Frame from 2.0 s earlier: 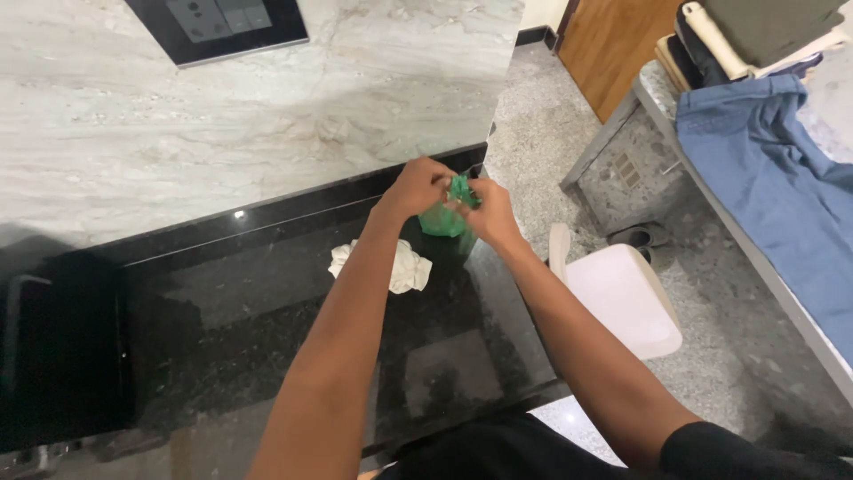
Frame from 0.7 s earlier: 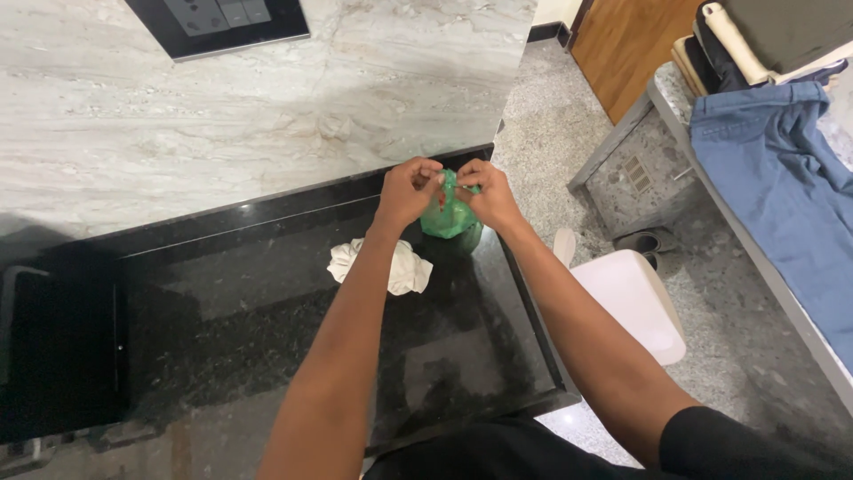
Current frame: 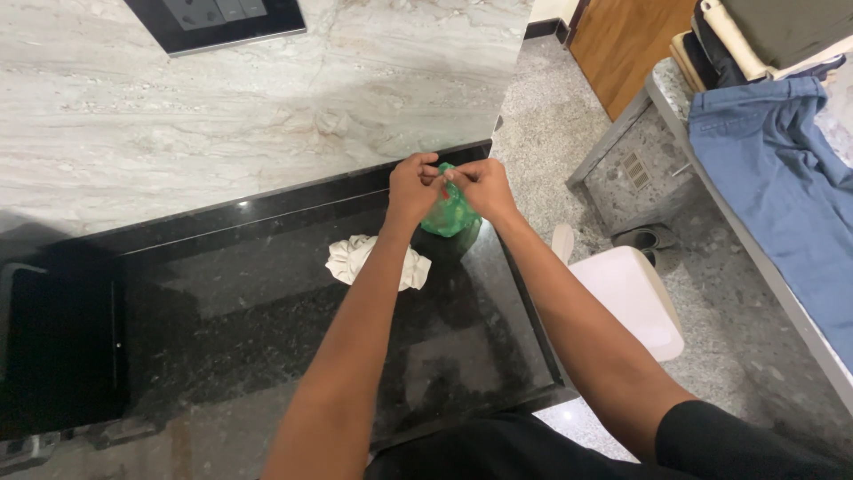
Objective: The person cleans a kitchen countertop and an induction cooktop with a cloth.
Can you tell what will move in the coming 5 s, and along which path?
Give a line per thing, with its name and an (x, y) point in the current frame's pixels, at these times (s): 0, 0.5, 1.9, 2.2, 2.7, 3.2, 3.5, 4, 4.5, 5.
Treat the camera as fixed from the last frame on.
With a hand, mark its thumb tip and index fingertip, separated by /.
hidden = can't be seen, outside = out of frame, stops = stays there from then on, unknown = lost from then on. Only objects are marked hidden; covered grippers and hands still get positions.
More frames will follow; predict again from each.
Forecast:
green plastic bag: (449, 211) (443, 200) outside outside outside outside stops
white cloth: (371, 261) (371, 261) (371, 261) (371, 261) (371, 261) (371, 261) (361, 271) (376, 265) (276, 233) (103, 291)
left hand: (444, 177)/(436, 157) (437, 151)/(434, 139) outside outside outside (130, 280)/(127, 279) (302, 279)/(304, 272) (319, 294)/(307, 277) (182, 338)/(172, 321) (152, 338)/(144, 325)
right hand: (448, 174)/(449, 179) (467, 183)/(474, 186) outside outside outside (212, 273)/(197, 242) (368, 281)/(369, 230) (382, 284)/(385, 243) (311, 242)/(287, 204) (151, 299)/(118, 275)

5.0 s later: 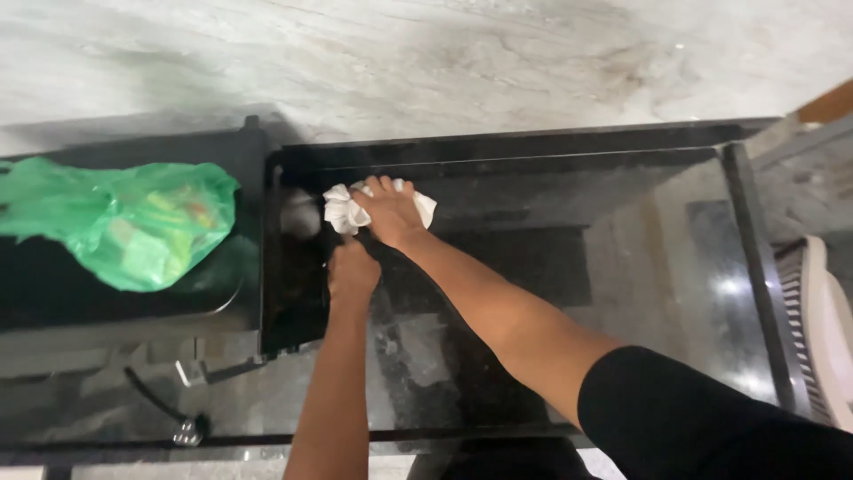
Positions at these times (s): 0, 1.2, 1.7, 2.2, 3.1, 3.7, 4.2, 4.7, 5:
white cloth: (363, 208) (754, 196) (763, 172) (819, 247) (829, 451) outside (767, 472) (813, 371) (777, 292)
left hand: (363, 260)/(353, 246) (593, 220)/(590, 188) (628, 228)/(621, 177) (644, 235)/(636, 198) (532, 383)/(535, 374) (503, 411)/(492, 397) (616, 394)/(612, 381) (578, 354)/(577, 330) (563, 301)/(557, 278)
right hand: (374, 223)/(351, 192) (712, 218)/(729, 194) (720, 187)/(725, 169) (762, 256)/(764, 235) (776, 416)/(792, 398) (552, 452)/(557, 424) (700, 424)/(701, 397) (739, 345)/(752, 316) (712, 283)/(719, 257)

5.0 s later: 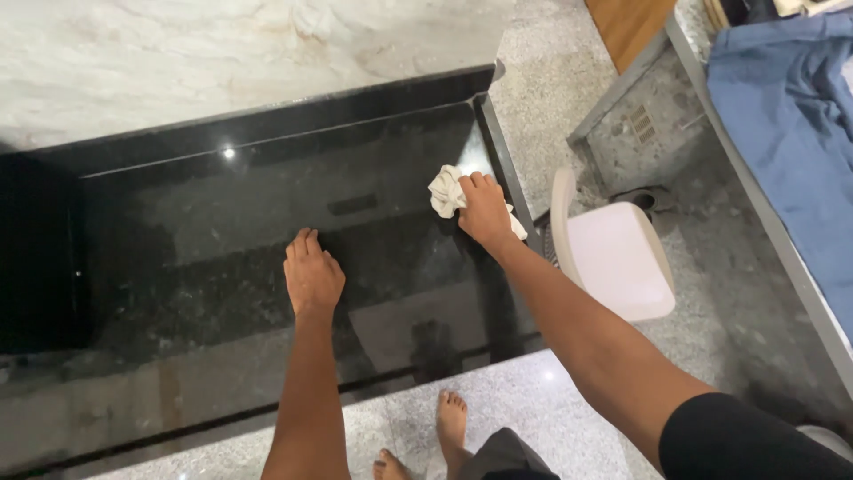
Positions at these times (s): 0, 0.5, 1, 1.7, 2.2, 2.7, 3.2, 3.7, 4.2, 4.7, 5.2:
white cloth: (458, 196) (429, 134) (420, 132) (389, 155) (399, 198) (388, 158) (381, 185) (368, 186) (353, 162) (364, 247) (372, 277)
left hand: (324, 253)/(313, 231) (285, 197)/(283, 186) (292, 196)/(287, 182) (290, 196)/(286, 180) (289, 195)/(283, 180) (288, 194)/(283, 175) (285, 196)/(281, 179) (286, 197)/(282, 180) (284, 195)/(280, 177) (289, 199)/(282, 181) (303, 264)/(303, 240)
right hand: (465, 211)/(460, 185) (434, 149)/(428, 125) (426, 145)/(420, 123) (399, 168)/(390, 150) (409, 210)/(399, 187) (396, 172)/(388, 147) (390, 200)/(383, 178) (376, 199)/(369, 180) (362, 173)/(351, 147) (371, 256)/(359, 235) (381, 287)/(369, 268)

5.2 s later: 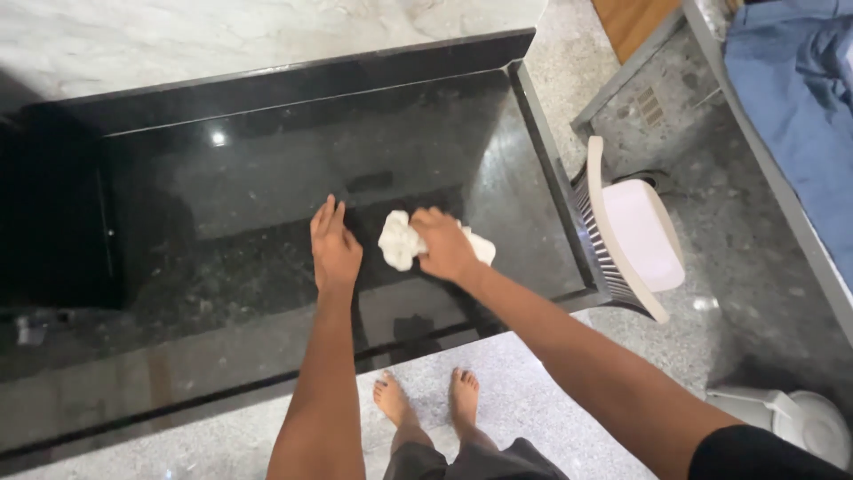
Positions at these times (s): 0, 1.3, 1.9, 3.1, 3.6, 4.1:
white cloth: (413, 241) (554, 266) (531, 211) (478, 87) (500, 117) (537, 200)
left hand: (340, 229)/(341, 204) (466, 208)/(462, 211) (455, 168)/(453, 174) (416, 122)/(413, 125) (416, 126)/(413, 125) (437, 172)/(425, 147)
right hand: (422, 253)/(411, 232) (562, 283)/(552, 258) (540, 225)/(538, 204) (484, 93)/(478, 78) (504, 131)/(506, 116) (541, 212)/(543, 199)

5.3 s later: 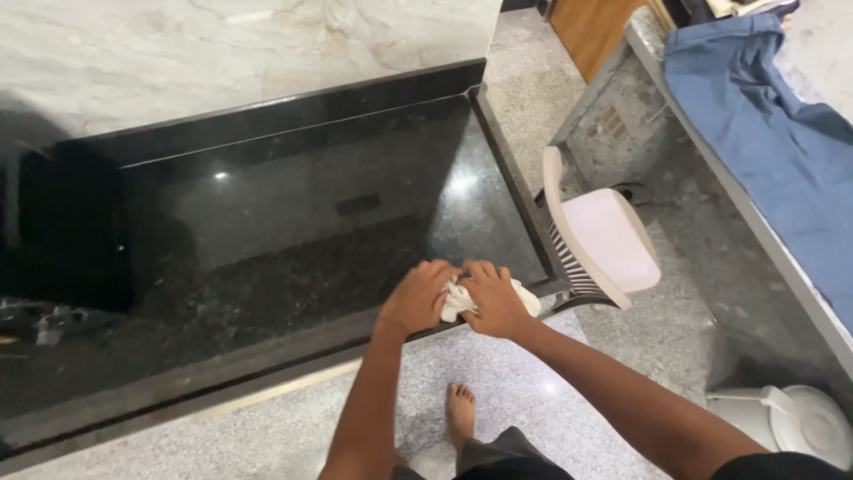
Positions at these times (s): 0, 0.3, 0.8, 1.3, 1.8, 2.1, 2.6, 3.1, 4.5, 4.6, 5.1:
white cloth: (467, 300) (480, 288) (469, 248) (435, 179) (413, 133) (404, 117) (378, 111) (361, 109) (411, 283) (413, 293) (413, 308)
left hand: (446, 292)/(453, 270) (464, 310)/(462, 286) (442, 254)/(446, 244) (410, 178)/(411, 170) (390, 136)/(389, 129) (378, 121)/(379, 114) (352, 114)/(351, 110) (340, 122)/(338, 112) (377, 295)/(384, 281) (379, 311)/(386, 293) (379, 332)/(390, 305)
right hand: (464, 319)/(461, 292) (496, 309)/(500, 272) (484, 264)/(473, 238) (450, 196)/(443, 169) (427, 146)/(422, 126) (418, 134)/(415, 111) (382, 121)/(382, 105) (372, 117)/(363, 105) (425, 299)/(419, 288) (427, 310)/(421, 298) (429, 321)/(421, 306)

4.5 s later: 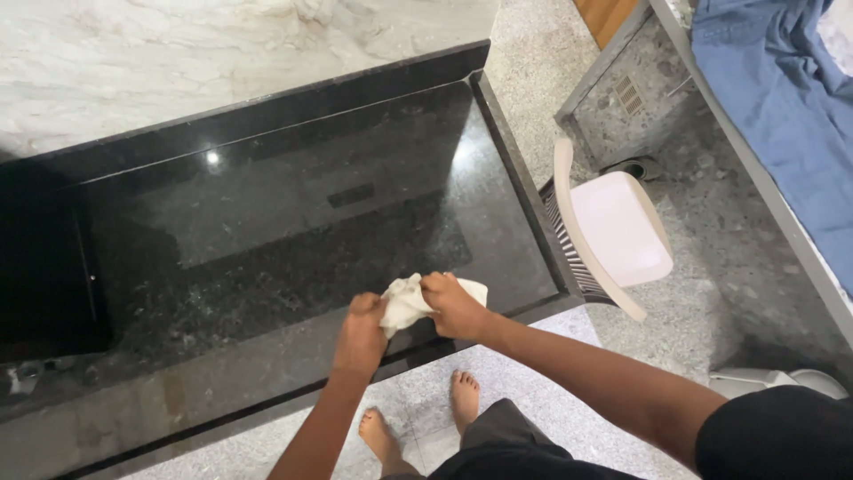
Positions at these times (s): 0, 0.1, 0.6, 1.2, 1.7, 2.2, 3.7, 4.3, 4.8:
white cloth: (416, 301) (418, 314) (418, 332) (388, 286) (338, 223) (296, 155) (251, 141) (259, 205) (296, 311)
left hand: (380, 318)/(386, 302) (382, 336)/(389, 316) (383, 360)/(394, 330) (354, 305)/(357, 289) (302, 234)/(305, 224) (262, 155)/(264, 152) (232, 151)/(226, 132) (230, 218)/(232, 201) (267, 334)/(272, 313)
right hand: (431, 317)/(425, 306) (434, 330)/(427, 318) (436, 346)/(428, 331) (400, 301)/(391, 287) (349, 234)/(342, 218) (304, 167)/(298, 150) (262, 147)/(254, 134) (269, 213)/(265, 199) (312, 317)/(305, 305)

